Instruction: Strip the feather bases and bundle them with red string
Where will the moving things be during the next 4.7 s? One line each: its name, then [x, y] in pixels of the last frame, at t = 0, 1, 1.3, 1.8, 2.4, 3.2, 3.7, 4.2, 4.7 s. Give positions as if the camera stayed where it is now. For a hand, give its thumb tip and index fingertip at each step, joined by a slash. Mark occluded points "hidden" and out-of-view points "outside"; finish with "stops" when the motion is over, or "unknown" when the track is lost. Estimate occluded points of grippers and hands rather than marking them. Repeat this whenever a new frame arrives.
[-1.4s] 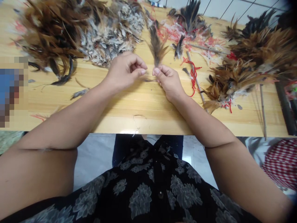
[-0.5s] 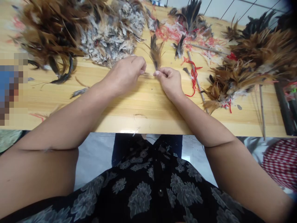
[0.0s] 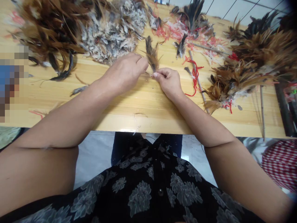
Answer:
bunch of brown feathers: [152, 56] [156, 51] [152, 53] [146, 51] [153, 50] [159, 49] [153, 52] [153, 55] [151, 53]
thin brown feather: [148, 73] [147, 58] hidden hidden hidden hidden hidden hidden hidden
small light brown feather: hidden hidden hidden hidden hidden [129, 60] [140, 54] [146, 55] hidden
left hand: [145, 73]/[140, 74] [148, 60]/[142, 59] [154, 70]/[148, 74] [159, 71]/[147, 73] [151, 68]/[143, 67] [132, 65]/[122, 63] [155, 72]/[140, 70] [158, 71]/[142, 72] [148, 64]/[136, 63]
right hand: [146, 69]/[150, 77] [142, 64]/[155, 77] [138, 66]/[153, 78] [136, 71]/[148, 80] [143, 67]/[153, 77] [148, 60]/[156, 75] [143, 65]/[149, 77] [136, 69]/[148, 79] [138, 69]/[151, 80]

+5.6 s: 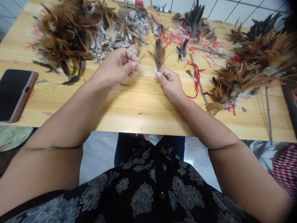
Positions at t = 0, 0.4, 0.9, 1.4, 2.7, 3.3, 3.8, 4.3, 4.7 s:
bunch of brown feathers: [159, 55] [155, 57] [152, 59] [152, 59] [149, 60] [162, 56] [161, 57] [159, 57] [156, 58]
slender tan feather: [141, 59] [144, 65] hidden hidden hidden hidden hidden hidden hidden
dark grey-brown feather: hidden hidden hidden hidden hidden hidden hidden [120, 57] [135, 52]
left hand: [144, 64]/[134, 63] [161, 74]/[149, 75] [157, 75]/[147, 74] [161, 74]/[146, 75] [164, 79]/[153, 77] [117, 60]/[111, 61] [117, 67]/[110, 65] [118, 64]/[112, 65] [147, 74]/[134, 72]
right hand: [147, 67]/[155, 80] [141, 70]/[152, 81] [141, 74]/[148, 82] [142, 74]/[148, 82] [147, 82]/[153, 85] [154, 71]/[158, 79] [154, 72]/[158, 80] [153, 73]/[156, 81] [149, 74]/[152, 81]

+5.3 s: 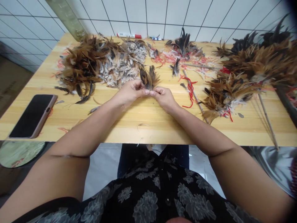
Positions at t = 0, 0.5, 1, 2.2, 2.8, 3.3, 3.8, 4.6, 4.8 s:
bunch of brown feathers: [150, 79] [147, 79] [146, 77] [154, 73] [155, 72] [156, 72] [150, 75] [150, 75] [157, 71]
tan feather with white base: hidden hidden hidden hidden hidden [119, 70] [148, 81] hidden hidden
left hand: [155, 94]/[143, 90] [157, 96]/[148, 90] [153, 87]/[141, 84] [121, 86]/[120, 83] [119, 81]/[114, 86] [123, 79]/[117, 81] [155, 88]/[146, 89] [152, 86]/[143, 87] [132, 70]/[123, 75]
right hand: [142, 90]/[153, 96] [143, 93]/[152, 98] [145, 90]/[153, 97] [149, 82]/[156, 93] [149, 81]/[156, 93] [151, 82]/[158, 93] [146, 83]/[151, 93] [145, 85]/[153, 95] [150, 83]/[157, 93]

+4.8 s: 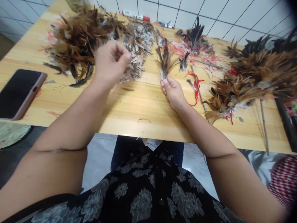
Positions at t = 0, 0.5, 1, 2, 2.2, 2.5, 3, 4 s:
bunch of brown feathers: [165, 62] [162, 65] [160, 66] [163, 64] [161, 64] [157, 65] [157, 66] [161, 62]
tuft of brown and white feathers: hidden [124, 75] [144, 79] [147, 84] stops
left hand: [138, 57]/[128, 61] [126, 84]/[119, 80] [137, 82]/[135, 78] [132, 75]/[129, 74] [151, 76]/[139, 71] [165, 82]/[151, 79] [162, 83]/[149, 80] [133, 81]/[133, 81]
right hand: [155, 75]/[162, 87] [154, 76]/[160, 88] [153, 76]/[160, 89] [154, 74]/[158, 86] [154, 74]/[157, 86] [147, 75]/[152, 86] [144, 78]/[151, 88] [156, 75]/[155, 86]

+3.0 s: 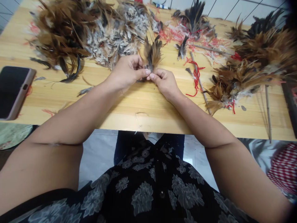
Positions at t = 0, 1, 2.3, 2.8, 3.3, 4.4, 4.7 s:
bunch of brown feathers: [152, 54] [156, 49] [150, 54] [154, 52] [153, 51] [146, 53] [155, 47]
left hand: [158, 73]/[145, 71] [128, 73]/[128, 73] [157, 66]/[140, 68] [158, 66]/[144, 69] [156, 71]/[147, 73] [155, 72]/[143, 70] [155, 68]/[148, 72]
right hand: [139, 69]/[147, 80] [152, 65]/[152, 78] [138, 67]/[147, 80] [137, 69]/[149, 79] [142, 66]/[153, 78] [137, 74]/[149, 80] [147, 67]/[153, 76]

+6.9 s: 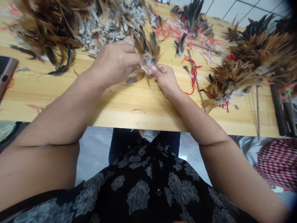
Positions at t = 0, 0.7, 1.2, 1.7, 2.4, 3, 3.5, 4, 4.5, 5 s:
bunch of brown feathers: [148, 48] [144, 51] [156, 43] [149, 49] [148, 49] [149, 49] [160, 40] [150, 47] [152, 48] [136, 44]
left hand: [136, 67]/[140, 69] [135, 66]/[135, 70] [132, 59]/[136, 59] [138, 73]/[131, 67] [140, 71]/[135, 68] [143, 68]/[135, 63] [135, 57]/[134, 53] [153, 66]/[146, 73] [155, 69]/[144, 69] [149, 56]/[138, 63]
right hand: [143, 59]/[148, 75] [136, 67]/[145, 78] [149, 57]/[149, 71] [142, 62]/[145, 75] [140, 61]/[146, 75] [136, 66]/[146, 76] [147, 56]/[152, 70] [136, 64]/[149, 77] [132, 68]/[144, 77] [134, 69]/[143, 76]

